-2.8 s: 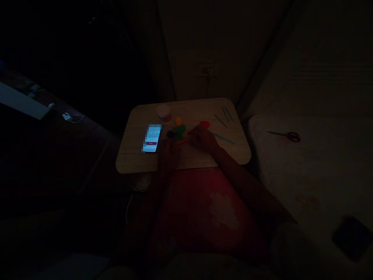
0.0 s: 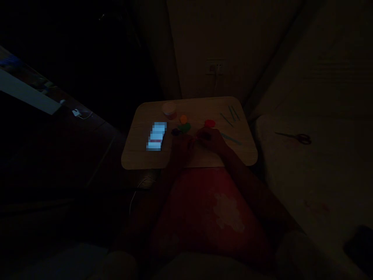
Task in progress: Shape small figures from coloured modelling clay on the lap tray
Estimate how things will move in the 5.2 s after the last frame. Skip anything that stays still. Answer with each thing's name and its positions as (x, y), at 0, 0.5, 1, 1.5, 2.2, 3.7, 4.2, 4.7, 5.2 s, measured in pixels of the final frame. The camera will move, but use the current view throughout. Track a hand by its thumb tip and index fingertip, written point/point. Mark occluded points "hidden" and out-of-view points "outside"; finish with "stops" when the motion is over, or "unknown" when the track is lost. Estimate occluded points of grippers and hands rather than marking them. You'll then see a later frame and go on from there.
thin red clay strip: (195, 140) (195, 140) (194, 139) (193, 138) hidden (179, 143) stops
red clay lump: (209, 124) (209, 124) (209, 124) (209, 124) (207, 123) (209, 142) (205, 145) (208, 137) (205, 140)
left hand: (194, 141)/(194, 142) (194, 141)/(193, 143) (193, 141)/(193, 139) (189, 140)/(191, 141) (188, 143)/(192, 140) (206, 141)/(210, 147) (204, 141)/(205, 149) (197, 137)/(198, 148) (205, 147)/(202, 140)
right hand: (197, 139)/(196, 136) (196, 140)/(195, 140) (198, 139)/(195, 137) (200, 137)/(197, 134) (206, 123)/(208, 118) (205, 141)/(206, 147) (206, 140)/(205, 149) (211, 135)/(209, 143) (205, 142)/(208, 146)

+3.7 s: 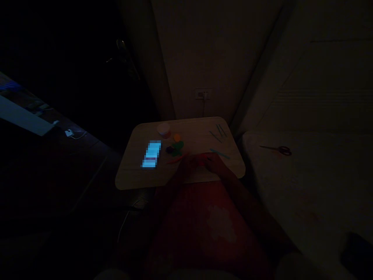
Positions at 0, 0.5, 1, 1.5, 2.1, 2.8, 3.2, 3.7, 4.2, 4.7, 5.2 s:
left hand: (199, 158)/(204, 163) (197, 157)/(199, 166) (191, 155)/(192, 164) (199, 163)/(196, 156) (198, 159)/(200, 157) (194, 158)/(196, 162) (195, 159)/(195, 157) (196, 160)/(193, 162) stops
right hand: (198, 158)/(199, 164) (199, 157)/(198, 165) (203, 152)/(203, 159) (198, 159)/(201, 163) (199, 159)/(199, 164) (198, 159)/(199, 166) (198, 159)/(196, 160) (198, 159)/(197, 162) stops

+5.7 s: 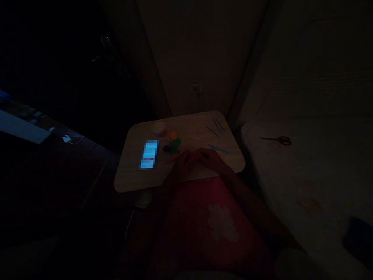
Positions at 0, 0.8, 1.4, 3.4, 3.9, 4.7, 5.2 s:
red clay lump: (195, 156) (195, 154) (197, 142) stops
yellow-orange clay lump: (174, 135) (174, 135) (174, 135) (190, 155) (189, 157) (195, 157) (196, 156)
left hand: (194, 157)/(193, 161) (194, 155)/(192, 161) (197, 161)/(197, 165) (189, 154)/(193, 157) (187, 152)/(191, 161) (192, 156)/(194, 155) (193, 156)/(193, 157)
right hand: (195, 157)/(196, 160) (199, 153)/(197, 153) (201, 134)/(199, 133) (188, 154)/(192, 158) (190, 152)/(193, 156) (201, 146)/(202, 151) (202, 147)/(204, 152)

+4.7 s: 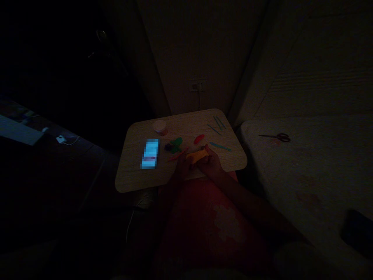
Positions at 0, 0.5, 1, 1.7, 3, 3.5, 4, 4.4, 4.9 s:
yellow-orange clay lump: (197, 156) (198, 154) (194, 154) (189, 155) (190, 155) (191, 156) (192, 155) (189, 154) (192, 153)
right hand: (202, 144)/(204, 149) (204, 145)/(206, 150) (198, 156)/(202, 156) unknown

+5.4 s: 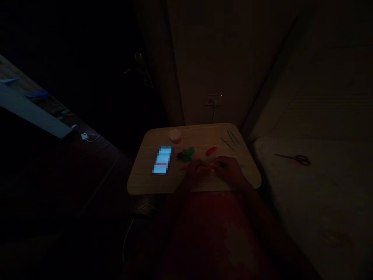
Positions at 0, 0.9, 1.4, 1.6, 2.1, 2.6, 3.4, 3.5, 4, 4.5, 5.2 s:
yellow-orange clay lump: (205, 167) (205, 170) (204, 170) (203, 168) (199, 162) (197, 160) (201, 163) (202, 161) (206, 165) (204, 163) (210, 164)
left hand: (210, 168)/(207, 169) (206, 162)/(206, 157) (208, 164)/(209, 160) (210, 166)/(209, 165) (200, 160)/(199, 156) (195, 156)/(199, 155) (204, 162)/(205, 162) (206, 164)/(207, 160) (207, 166)/(207, 162) (204, 164)/(204, 162) (208, 166)/(207, 161)
right hand: (210, 165)/(211, 168) (176, 130)/(176, 130) unknown

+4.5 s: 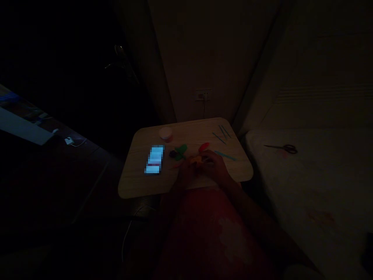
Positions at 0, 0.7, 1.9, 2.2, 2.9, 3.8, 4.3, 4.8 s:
yellow-orange clay lump: (196, 160) (202, 161) (204, 165) (196, 162) (200, 161) (202, 160) stops
left hand: (197, 161)/(197, 159) (201, 162)/(200, 158) (206, 166)/(205, 172) unknown
right hand: (198, 164)/(198, 158) (208, 162)/(205, 156) (203, 162)/(205, 169) (200, 156)/(202, 162) (197, 165)/(199, 160) (199, 163)/(199, 161) (201, 164)/(199, 158) (201, 160)/(202, 161)

